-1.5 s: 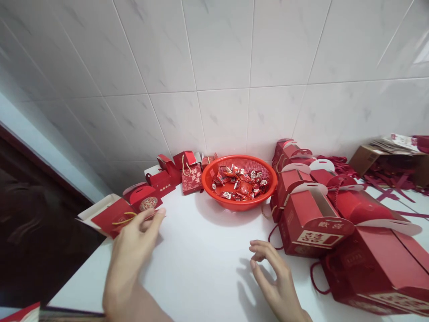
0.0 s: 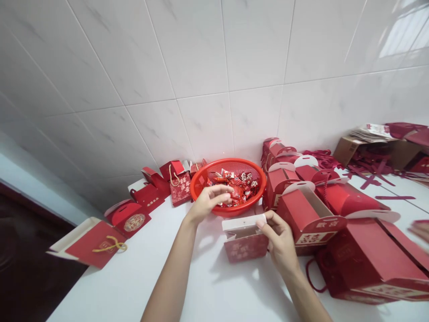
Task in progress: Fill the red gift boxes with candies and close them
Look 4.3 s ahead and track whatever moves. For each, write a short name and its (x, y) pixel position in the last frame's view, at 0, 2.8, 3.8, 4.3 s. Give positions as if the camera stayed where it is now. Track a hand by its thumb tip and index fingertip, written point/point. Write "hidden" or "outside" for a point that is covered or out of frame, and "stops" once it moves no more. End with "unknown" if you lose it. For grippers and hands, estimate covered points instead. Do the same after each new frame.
right hand: (257, 219)/(260, 227) (250, 229)/(251, 240) stops

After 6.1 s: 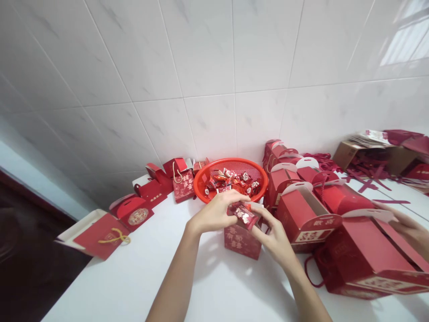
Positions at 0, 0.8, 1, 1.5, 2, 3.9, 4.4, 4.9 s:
red gift box with gold cord handles: (98, 236) (98, 236) (98, 236) (98, 236) (98, 236) (98, 236) (89, 238) (148, 237)
left hand: (232, 216)/(253, 205) (233, 223)/(230, 190) (231, 217)/(231, 197) (228, 220)/(230, 219) (227, 216)/(228, 207) (198, 203)/(197, 200) (125, 210)/(96, 210) (165, 209)/(162, 217)
right hand: (247, 221)/(244, 207) (253, 218)/(256, 199) (251, 221)/(254, 204) (253, 216)/(247, 217) (246, 226)/(240, 226) unknown

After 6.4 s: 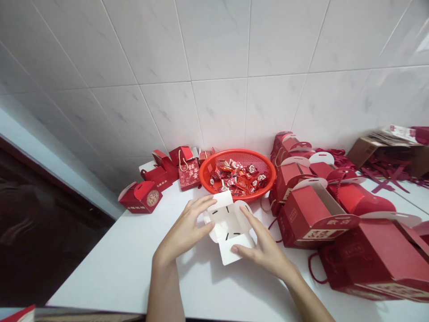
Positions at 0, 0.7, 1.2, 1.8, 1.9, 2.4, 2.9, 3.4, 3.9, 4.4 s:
left hand: (212, 220)/(217, 201) (246, 186)/(250, 179) (263, 188)/(264, 182) (245, 171)/(241, 168) (246, 171)/(242, 168) (253, 171)/(248, 171) (257, 183)/(253, 183) (258, 173)/(251, 169) (258, 169)/(249, 167) (258, 181)/(258, 181)
right hand: (233, 247)/(238, 206) (234, 245)/(236, 212) (235, 243)/(235, 213) stops

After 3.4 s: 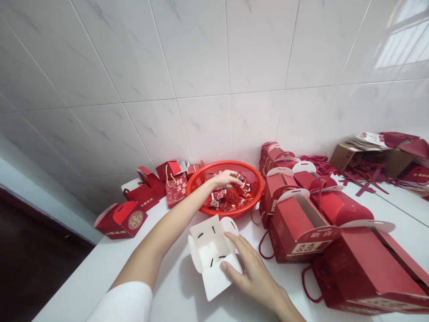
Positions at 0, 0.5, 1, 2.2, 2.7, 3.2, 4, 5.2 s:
handful of wrapped candies: hidden hidden hidden hidden hidden hidden (221, 186) (215, 253)
left hand: (245, 186)/(238, 182) (245, 182)/(237, 180) (247, 194)/(247, 194) (238, 209)/(247, 205) (246, 209)/(244, 208) (236, 194)/(232, 194) (232, 185)/(237, 185) (217, 225)/(227, 223)

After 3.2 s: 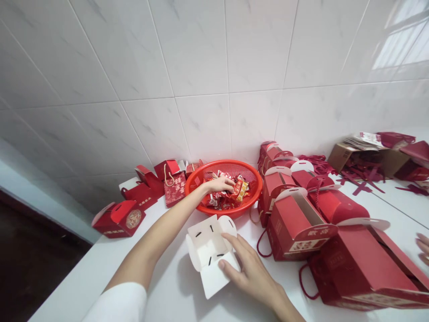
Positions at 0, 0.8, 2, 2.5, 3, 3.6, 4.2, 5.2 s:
red gift box with gold cord handles: (212, 251) (214, 251) (215, 254) (216, 251) (217, 257) (222, 259) stops
handful of wrapped candies: hidden (220, 185) (213, 251) (213, 254) (213, 261) hidden hidden hidden
left hand: (235, 193)/(230, 193) (231, 184)/(235, 184) (215, 224)/(225, 222) (203, 219)/(206, 207) (205, 250)/(210, 239) (213, 270)/(218, 251) (212, 275)/(215, 256) (208, 279)/(215, 256)
right hand: (222, 262)/(220, 236) (222, 261)/(221, 230) (222, 259)/(223, 226) (219, 272)/(227, 224) (224, 253)/(229, 225) (225, 247)/(235, 223) (226, 250)/(230, 227) (225, 251)/(232, 222)

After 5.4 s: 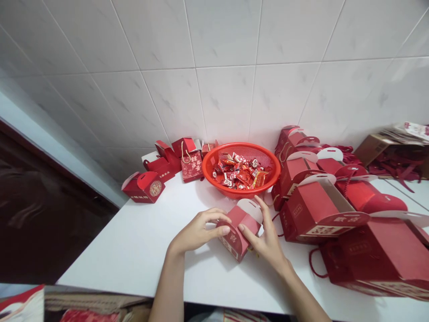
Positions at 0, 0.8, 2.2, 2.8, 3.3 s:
red gift box with gold cord handles: (239, 231) (238, 234) (244, 241) (243, 247) (245, 263)
left hand: (231, 230)/(232, 225) (236, 226)/(241, 211) (242, 233)/(240, 214) (225, 224)/(227, 214) (241, 262)/(248, 241)
right hand: (242, 223)/(254, 196) (246, 219)/(239, 212) (272, 258)/(269, 245) (250, 249)/(251, 227) (234, 264)/(258, 229)

